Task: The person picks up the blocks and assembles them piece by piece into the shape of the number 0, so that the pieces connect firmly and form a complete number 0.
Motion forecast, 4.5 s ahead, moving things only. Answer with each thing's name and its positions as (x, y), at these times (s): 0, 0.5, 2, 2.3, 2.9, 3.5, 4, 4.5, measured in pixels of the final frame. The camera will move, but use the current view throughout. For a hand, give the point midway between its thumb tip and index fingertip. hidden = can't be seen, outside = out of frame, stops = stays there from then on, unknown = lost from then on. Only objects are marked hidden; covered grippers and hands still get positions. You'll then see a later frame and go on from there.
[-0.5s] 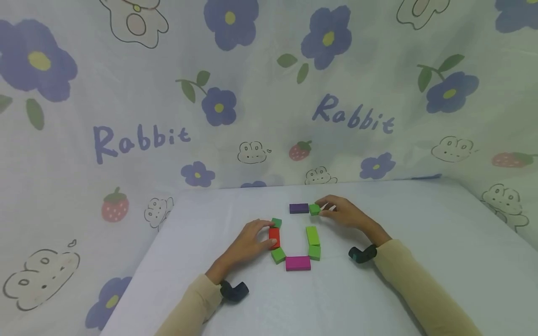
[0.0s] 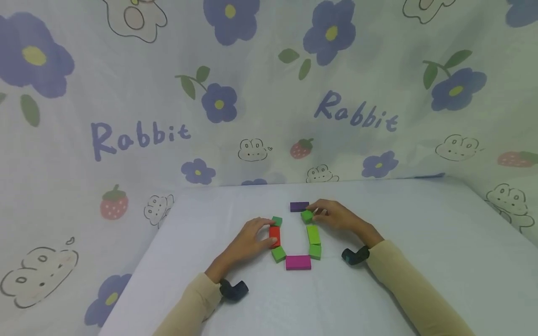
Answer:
dark purple rectangular block: (299, 206) (299, 206) (299, 206) (299, 206) (299, 206) (297, 207) (294, 205) (290, 212)
right hand: (302, 216) (302, 218) (303, 219) (303, 214) (293, 201) (289, 209) (286, 208) (281, 213)

